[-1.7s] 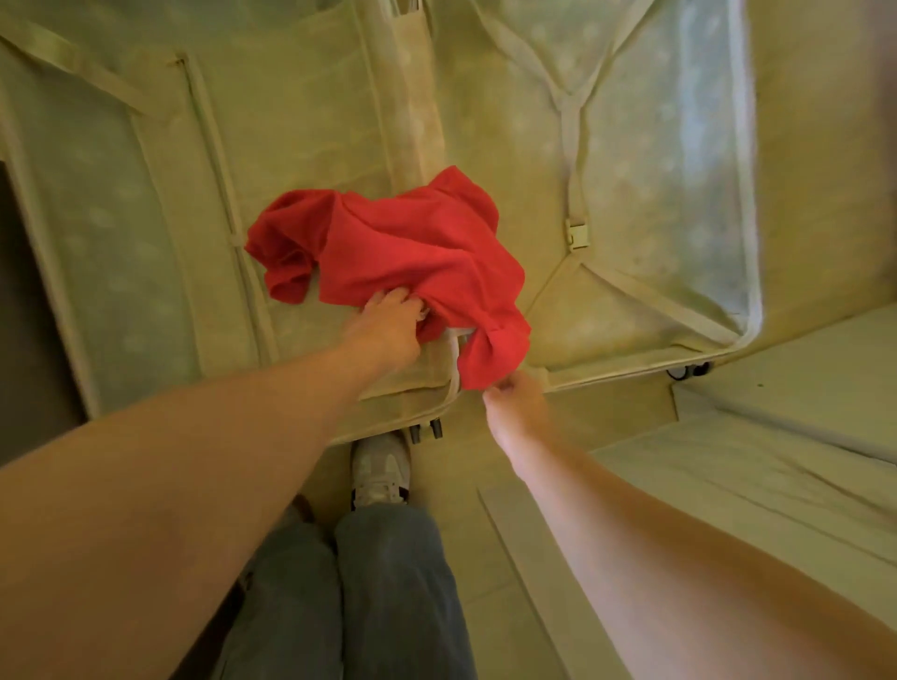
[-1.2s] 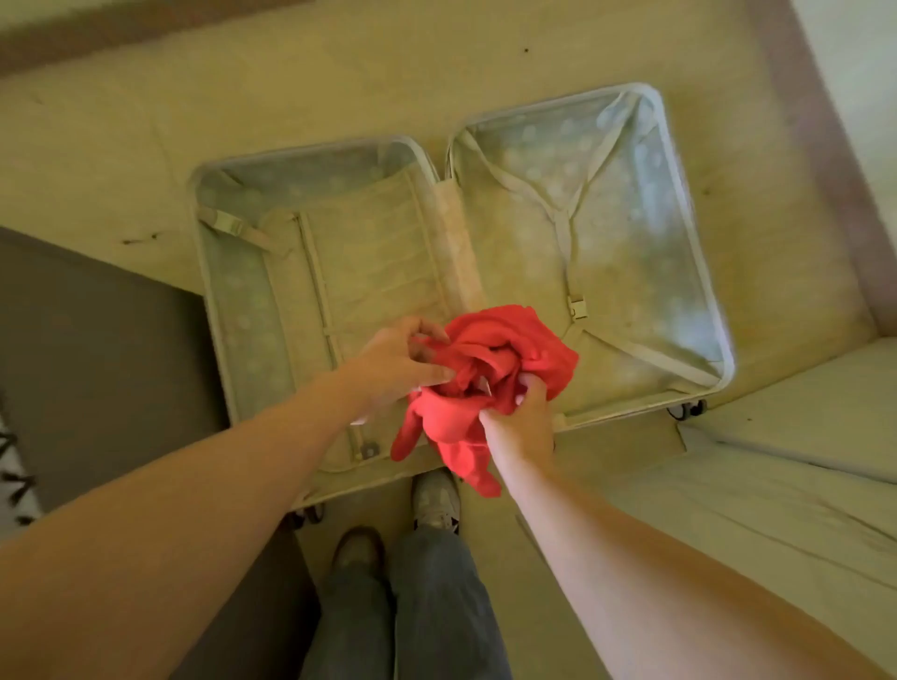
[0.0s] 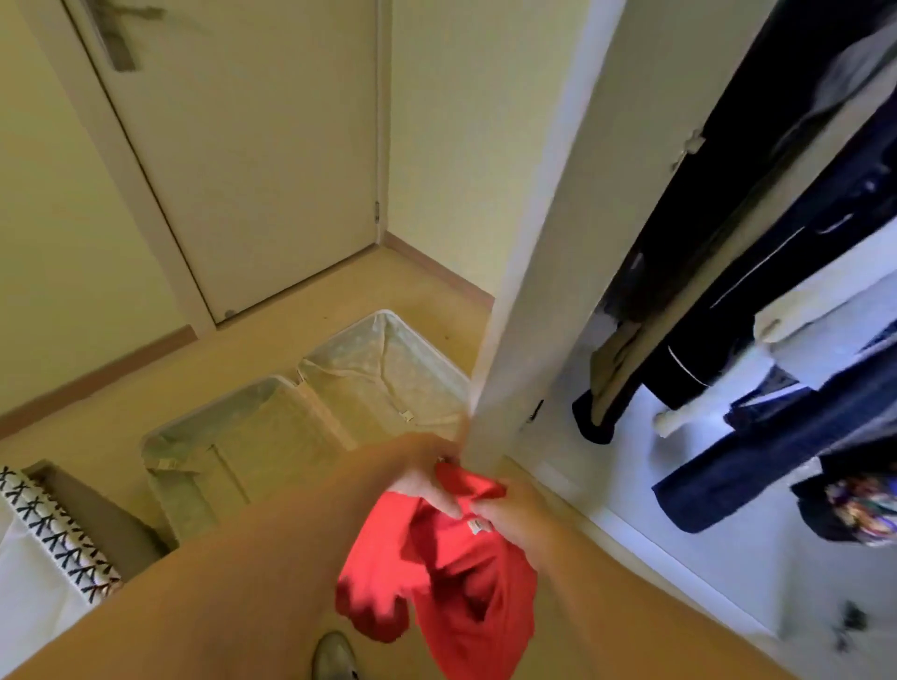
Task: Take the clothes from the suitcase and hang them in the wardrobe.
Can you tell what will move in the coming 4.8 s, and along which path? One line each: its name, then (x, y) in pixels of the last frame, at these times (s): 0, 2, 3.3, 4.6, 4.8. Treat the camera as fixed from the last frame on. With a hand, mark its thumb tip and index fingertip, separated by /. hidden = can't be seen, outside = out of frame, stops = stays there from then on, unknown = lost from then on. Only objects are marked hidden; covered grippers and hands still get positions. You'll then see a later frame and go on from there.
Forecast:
red polo shirt: (448, 568) outside outside (777, 325) (801, 336)
left hand: (458, 513)/(452, 481) outside outside outside outside
right hand: (472, 512)/(472, 519) outside outside outside outside

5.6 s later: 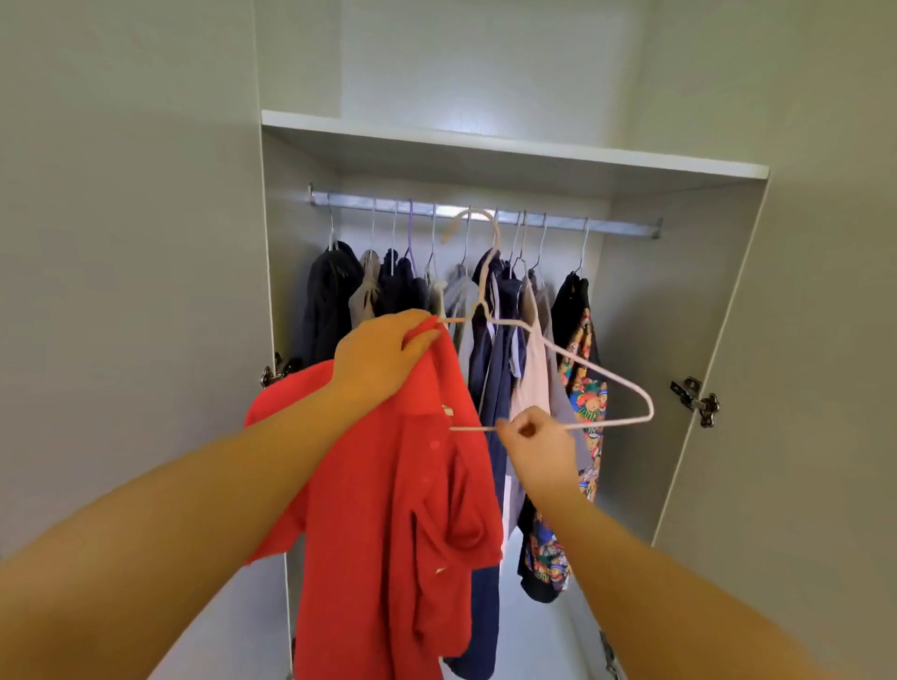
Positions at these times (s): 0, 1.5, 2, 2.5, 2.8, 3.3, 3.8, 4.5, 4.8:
red polo shirt: (385, 512) (422, 545) (435, 557) (511, 563) (624, 590) (749, 564) (662, 391) (614, 346) (635, 374)
pale pink hanger: (491, 358) (465, 396) (474, 394) (548, 398) (651, 430) (722, 415) (663, 290) (608, 260) (609, 264)
left hand: (437, 321)/(435, 304) (418, 367)/(392, 367) (433, 369)/(426, 356) (493, 392)/(487, 381) (563, 398)/(563, 397) (611, 382)/(612, 386) (555, 307)/(551, 293) (567, 299)/(562, 286) (557, 287)/(558, 280)
right hand: (497, 423)/(509, 439) (580, 403)/(594, 408) (548, 380)/(550, 398) (621, 394)/(612, 433) (732, 440)/(734, 470) (762, 452)/(752, 463) (669, 300)/(674, 308) (608, 273)/(613, 281) (584, 275)/(580, 267)

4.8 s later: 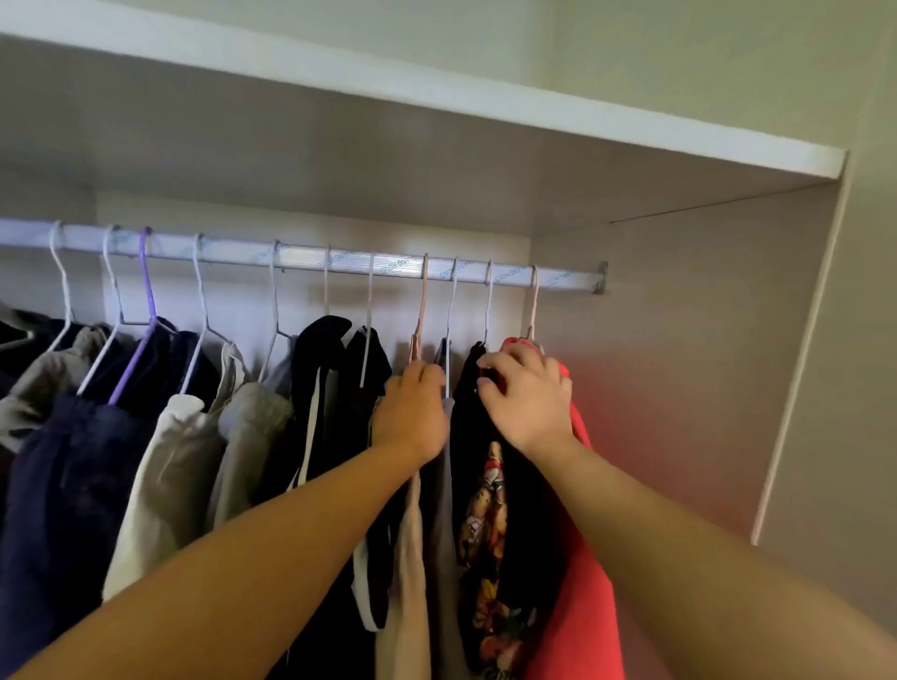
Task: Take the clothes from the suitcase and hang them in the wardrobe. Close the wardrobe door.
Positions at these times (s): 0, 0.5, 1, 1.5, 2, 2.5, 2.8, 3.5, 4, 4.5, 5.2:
white wardrobe door with black knob: (848, 407) (848, 407) (848, 407) (848, 407) (848, 407) (848, 407) (848, 407) (848, 407) (848, 407) outside (811, 453)
left hand: (440, 393)/(443, 377) (425, 533)/(421, 450) unknown
right hand: (485, 373)/(480, 353) (503, 551)/(492, 488) unknown

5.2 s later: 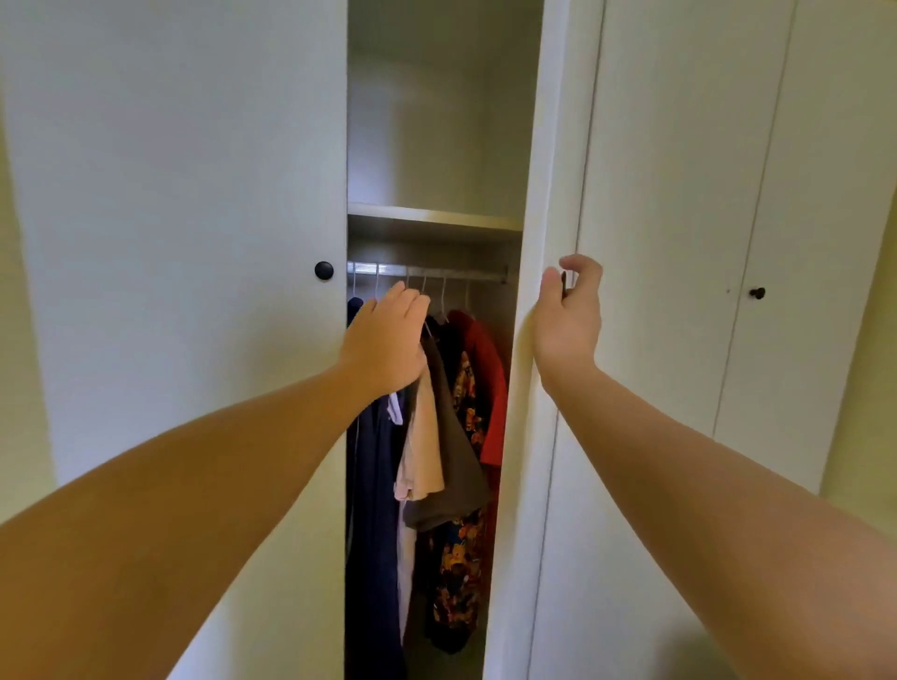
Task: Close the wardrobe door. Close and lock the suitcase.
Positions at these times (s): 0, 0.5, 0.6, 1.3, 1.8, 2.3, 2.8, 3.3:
white wardrobe door with black knob: (547, 336) (444, 285) (438, 281) (429, 290) (432, 317) (432, 317) hidden hidden
left hand: (420, 338)/(427, 297) (317, 330)/(299, 263) (320, 339)/(300, 273) (320, 354)/(306, 282) (272, 388)/(275, 327) outside outside outside
right hand: (558, 265)/(563, 254) (374, 268)/(373, 266) (364, 272)/(363, 270) (350, 282)/(353, 261) (286, 367)/(316, 338) outside outside outside

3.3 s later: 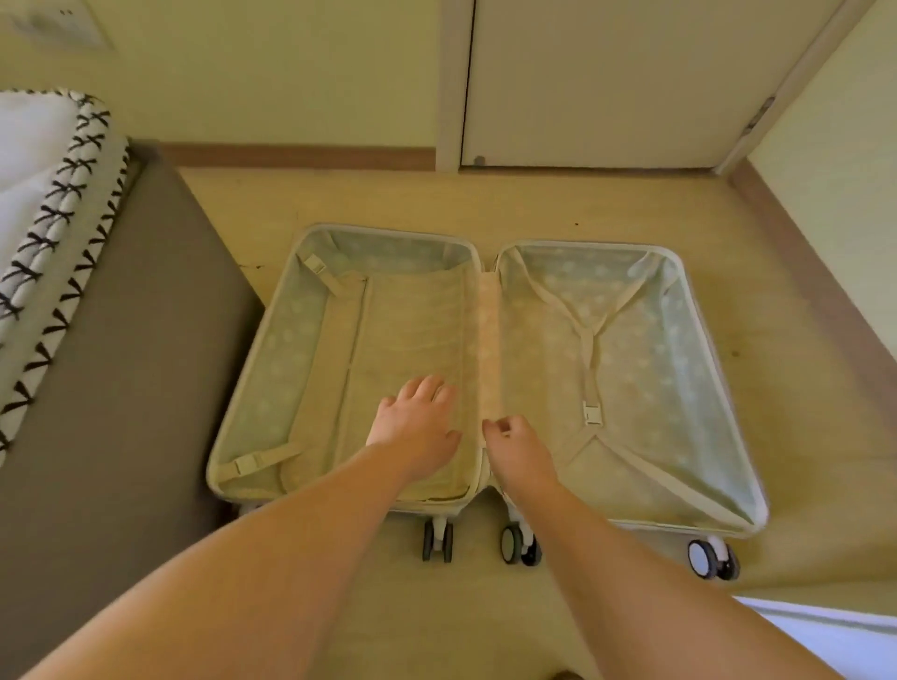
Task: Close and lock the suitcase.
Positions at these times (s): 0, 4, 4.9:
blue hard-shell suitcase: (488, 379) (493, 352) (458, 362)
left hand: (459, 421)/(455, 372) (351, 422)/(356, 414) (424, 478)/(424, 474)
right hand: (485, 415)/(488, 425) (523, 450)/(518, 452) (482, 458)/(464, 485)

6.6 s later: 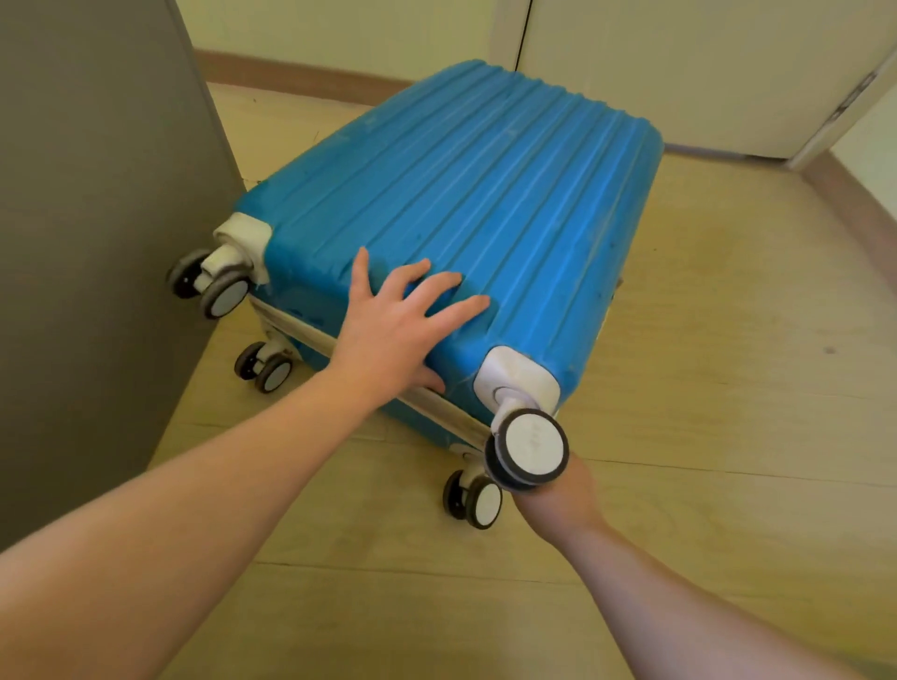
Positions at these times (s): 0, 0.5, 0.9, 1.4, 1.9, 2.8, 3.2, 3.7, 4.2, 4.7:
blue hard-shell suitcase: (462, 245) (454, 245) (453, 242) (450, 239) (461, 247) (475, 262) (471, 264) stops
left hand: (423, 407)/(466, 302) (416, 405)/(455, 299) (410, 395)/(450, 297) (567, 364)/(545, 261) (439, 404)/(463, 284) (437, 395)/(452, 285) (579, 371)/(612, 267) stops
right hand: (503, 456)/(513, 448) (464, 472)/(471, 487) (552, 431)/(563, 456) (515, 428)/(512, 438) (526, 389)/(529, 405) (608, 398)/(607, 411) (604, 412)/(607, 419) (640, 405)/(638, 409) (633, 402)/(632, 409) (642, 403)/(636, 409)

